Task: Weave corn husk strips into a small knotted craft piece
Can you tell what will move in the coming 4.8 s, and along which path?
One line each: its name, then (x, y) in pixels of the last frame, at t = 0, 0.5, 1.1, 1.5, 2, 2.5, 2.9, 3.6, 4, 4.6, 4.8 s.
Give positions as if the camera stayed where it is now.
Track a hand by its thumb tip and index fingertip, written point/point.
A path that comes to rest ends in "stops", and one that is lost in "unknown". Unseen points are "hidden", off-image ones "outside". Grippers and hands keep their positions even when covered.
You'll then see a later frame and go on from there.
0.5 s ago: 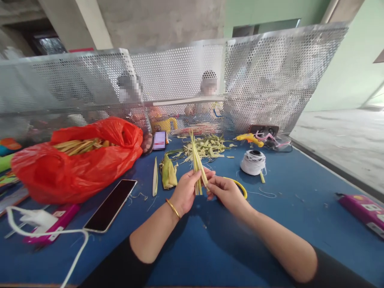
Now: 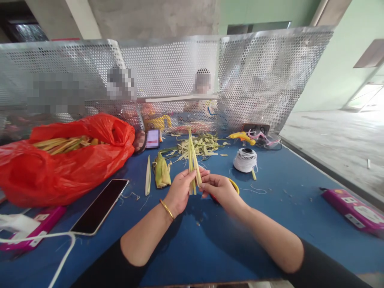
bundle of corn husk strips: (193, 162) (191, 165) (204, 160) (223, 170) (204, 187) (193, 186) (205, 175) (202, 174) (182, 194) (186, 197) (186, 196)
left hand: (201, 170)/(204, 171) (196, 168)/(202, 167) (210, 174)/(206, 183) (213, 177)/(214, 190) (209, 181)/(209, 185) (210, 181)/(207, 192) (207, 176)/(207, 188) (205, 174)/(202, 183) (188, 170)/(190, 172) (195, 174)/(196, 176) (196, 173)/(196, 176)
right hand: (199, 186)/(200, 186) (197, 190)/(202, 194) (205, 173)/(205, 170) (217, 166)/(220, 170) (211, 171)/(216, 173) (208, 174)/(214, 178) (219, 162)/(215, 166) (217, 172)/(216, 168) (251, 190)/(248, 189) (229, 168)/(230, 173) (228, 168)/(229, 172)

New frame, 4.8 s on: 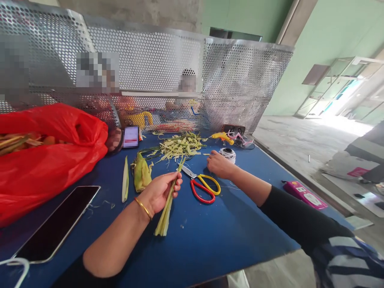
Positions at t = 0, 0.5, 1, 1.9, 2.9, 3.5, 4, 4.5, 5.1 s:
bundle of corn husk strips: (169, 199) (169, 200) (170, 199) (167, 205) (161, 191) (150, 185) stops
red and yellow handled scissors: (197, 181) (197, 181) (197, 181) (197, 181) (197, 181) (197, 181) (208, 188) (213, 191) (213, 186)
spool of white thread: (227, 156) (227, 156) (227, 156) (227, 156) (220, 163) (227, 161) (232, 160) stops
left hand: (180, 173)/(180, 177) (180, 173)/(180, 177) (178, 174)/(179, 177) (183, 180)/(184, 184) (167, 170)/(168, 170) (158, 164)/(160, 164) (161, 163)/(160, 165) (161, 163)/(161, 165) (167, 163)/(165, 168)
right hand: (210, 166)/(211, 170) (210, 166)/(210, 168) (211, 165)/(206, 163) (186, 198)/(187, 199) (216, 163)/(214, 152) (216, 163)/(216, 151) (217, 200)/(208, 181) (212, 187)/(209, 197) (205, 187)/(209, 188)

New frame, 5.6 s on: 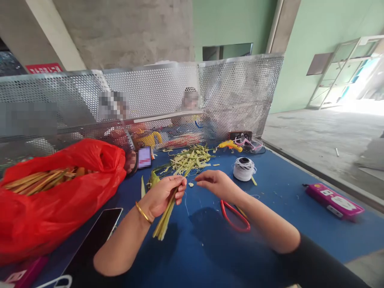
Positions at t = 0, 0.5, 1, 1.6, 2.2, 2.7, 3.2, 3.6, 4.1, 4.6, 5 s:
bundle of corn husk strips: (170, 204) (174, 207) (176, 209) (176, 206) (178, 195) (183, 194) (181, 207) (182, 207) (183, 210) (182, 208) (181, 204)
piece of white thread: (185, 196) (190, 200) (194, 192) (198, 180) (197, 184) (198, 189) (196, 184) (197, 181) (196, 184) (198, 187) (200, 187)
left hand: (188, 178)/(184, 186) (192, 182)/(188, 190) (193, 185)/(191, 191) (191, 183)/(189, 189) (193, 182)/(195, 188) (200, 183)/(200, 194) (191, 181)/(193, 186) (191, 179)/(193, 184) (197, 182)/(198, 190) (194, 182)/(195, 187) (199, 183)/(197, 192)
right hand: (198, 186)/(195, 186) (190, 192)/(194, 194) (194, 188)/(196, 194) (204, 170)/(208, 179) (200, 178)/(200, 179) (197, 179)/(198, 183) (201, 174)/(203, 178) (201, 177)/(200, 180) (198, 183)/(197, 185) (201, 186)/(201, 186) (201, 175)/(208, 181)

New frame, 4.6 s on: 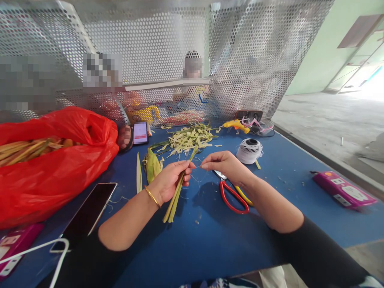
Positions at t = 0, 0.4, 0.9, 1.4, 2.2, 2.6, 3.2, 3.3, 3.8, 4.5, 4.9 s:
bundle of corn husk strips: (178, 189) (177, 184) (179, 175) (174, 184) (169, 178) (179, 172) (175, 181) (184, 178) (168, 182) (184, 168) (169, 180)
piece of white thread: (197, 167) (200, 167) (202, 156) (201, 178) (194, 174) (195, 171) (199, 179) (200, 177) (195, 178) (192, 169) (194, 170)
left hand: (193, 162)/(194, 167) (199, 164)/(196, 173) (196, 163)/(194, 174) (195, 179)/(195, 191) (196, 174)/(192, 185) (194, 165)/(196, 175) (196, 180)/(197, 188) (198, 176)/(200, 184) (192, 176)/(193, 184) (191, 163)/(194, 171) (189, 168)/(194, 174)
right hand: (201, 167)/(201, 167) (203, 156)/(209, 162) (211, 147)/(216, 153) (205, 162)/(212, 169) (195, 173)/(201, 183) (201, 159)/(205, 164) (197, 168)/(203, 177) (201, 161)/(207, 169) (193, 173)/(198, 181) (198, 164)/(203, 170) (194, 167)/(197, 174)

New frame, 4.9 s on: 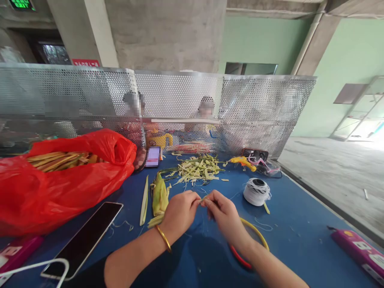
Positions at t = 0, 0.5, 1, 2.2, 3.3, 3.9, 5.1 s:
bundle of corn husk strips: (175, 210) (188, 213) (178, 262) (174, 279) (177, 279) (175, 276) (167, 263)
piece of white thread: (202, 204) (202, 208) (195, 221) (193, 223) (193, 224) (191, 224) (189, 215)
left hand: (197, 201)/(201, 208) (197, 208)/(202, 215) (192, 222)/(194, 231) (193, 227)/(190, 226) (197, 225)/(190, 226) (197, 227)/(187, 222) (187, 216)/(189, 219)
right hand: (203, 200)/(204, 208) (203, 201)/(202, 205) (199, 216)/(198, 221) (192, 225)/(198, 229) (193, 224)/(191, 228) (194, 227)/(194, 232) (194, 219)/(187, 215)

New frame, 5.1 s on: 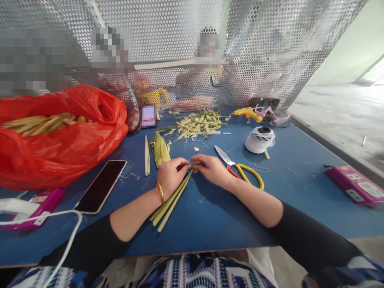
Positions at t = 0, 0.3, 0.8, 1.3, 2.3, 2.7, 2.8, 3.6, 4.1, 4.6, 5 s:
bundle of corn husk strips: (174, 198) (175, 197) (176, 197) (174, 195) (178, 200) (177, 202) (177, 201) (173, 202) (174, 197) (176, 182) (178, 172)
piece of white thread: (191, 165) (192, 166) (192, 165) (190, 168) (192, 166) (192, 168) (191, 168) (191, 167) (189, 161) (196, 157) (200, 149)
left hand: (189, 165)/(191, 167) (191, 165)/(192, 168) (187, 164)/(188, 168) (183, 166)/(184, 170) (190, 161)/(187, 166) (190, 161)/(186, 165) (190, 160)/(186, 164) (191, 164)/(185, 168) (188, 159)/(187, 163) (202, 156)/(197, 164) (206, 143)/(197, 152)
right hand: (195, 168)/(188, 165) (194, 168)/(190, 170) (196, 166)/(197, 168) (193, 159)/(198, 164) (193, 171)/(193, 168) (192, 168)/(194, 170) (191, 165)/(193, 168) (193, 170)/(195, 174) (186, 168)/(194, 172) (200, 152)/(201, 156) (207, 148)/(208, 151)

